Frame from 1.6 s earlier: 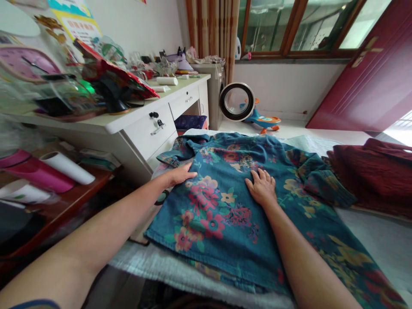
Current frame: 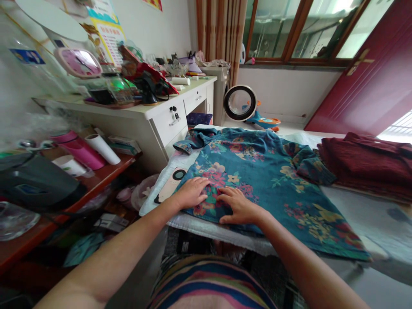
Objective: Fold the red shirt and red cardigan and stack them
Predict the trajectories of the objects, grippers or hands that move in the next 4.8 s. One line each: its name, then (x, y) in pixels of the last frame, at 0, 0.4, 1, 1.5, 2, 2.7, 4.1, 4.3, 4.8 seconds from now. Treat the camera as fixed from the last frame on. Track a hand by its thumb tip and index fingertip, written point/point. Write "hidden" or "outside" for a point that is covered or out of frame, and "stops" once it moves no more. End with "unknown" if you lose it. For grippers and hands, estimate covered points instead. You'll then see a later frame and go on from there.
teal floral shirt: (252, 180) (252, 180) (252, 174) (254, 172) (253, 172) (254, 172) (250, 181) (247, 180) (248, 178)
left hand: (206, 196)/(211, 183) (204, 200)/(211, 190) (194, 186)/(205, 182) (197, 181)/(205, 186) (203, 182)/(211, 176) (187, 181)/(197, 181) (188, 207)/(194, 210) (185, 207)/(191, 209) (241, 217)/(247, 216)
right hand: (221, 223)/(215, 201) (219, 222)/(216, 217) (233, 184)/(230, 185) (237, 179)/(229, 179) (231, 180)/(228, 175) (228, 187)/(226, 181) (228, 220)/(217, 211) (250, 218)/(235, 204) (266, 221)/(263, 221)

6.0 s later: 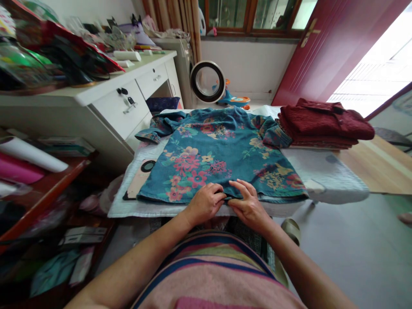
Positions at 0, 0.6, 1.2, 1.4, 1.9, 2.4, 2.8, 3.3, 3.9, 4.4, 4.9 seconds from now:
left hand: (224, 202)/(227, 199) (223, 200)/(231, 197) (228, 199)/(232, 199) (228, 199)/(232, 202) (231, 204)/(233, 201) (229, 205)/(233, 202) (230, 205)/(234, 201) (224, 181)/(227, 166) (231, 152)/(230, 143) (230, 134)/(229, 128) (227, 126)/(225, 122)
right hand: (233, 204)/(230, 208) (246, 198)/(241, 193) (305, 193)/(294, 184) (316, 190)/(303, 185) (307, 197)/(297, 189) (258, 197)/(254, 197) (255, 193)/(254, 195) (238, 155)/(239, 147) (245, 141)/(245, 139) (270, 135)/(268, 138) (242, 121)/(241, 123)

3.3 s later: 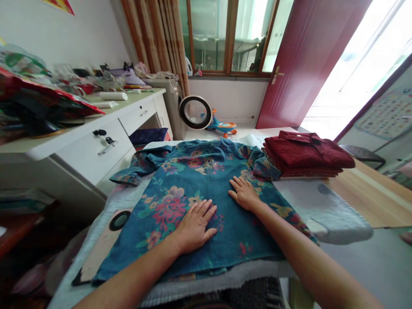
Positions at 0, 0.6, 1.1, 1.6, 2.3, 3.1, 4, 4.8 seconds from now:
teal floral shirt: (205, 199) (207, 196) (211, 196) (214, 193) (214, 190) (215, 188) (208, 187) (208, 191)
left hand: (215, 231)/(218, 209) (221, 189)/(219, 177) (219, 167)/(217, 160) (215, 158)/(213, 153) (214, 157)/(212, 156) (217, 162)/(216, 155) (189, 140)/(189, 139) (207, 148)/(203, 144)
right hand: (229, 192)/(230, 182) (235, 175)/(235, 172) (259, 168)/(258, 170) (230, 154)/(229, 155) (227, 154)/(227, 152) (230, 141)/(228, 140) (228, 139)/(227, 135) (220, 146)/(226, 143)

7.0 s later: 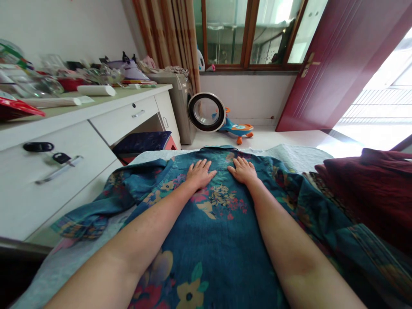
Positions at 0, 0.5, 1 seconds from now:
left hand: (216, 171)/(211, 162) (174, 164)/(177, 159) (155, 167)/(157, 162)
right hand: (228, 166)/(233, 160) (240, 164)/(246, 159) (225, 180)/(226, 173)

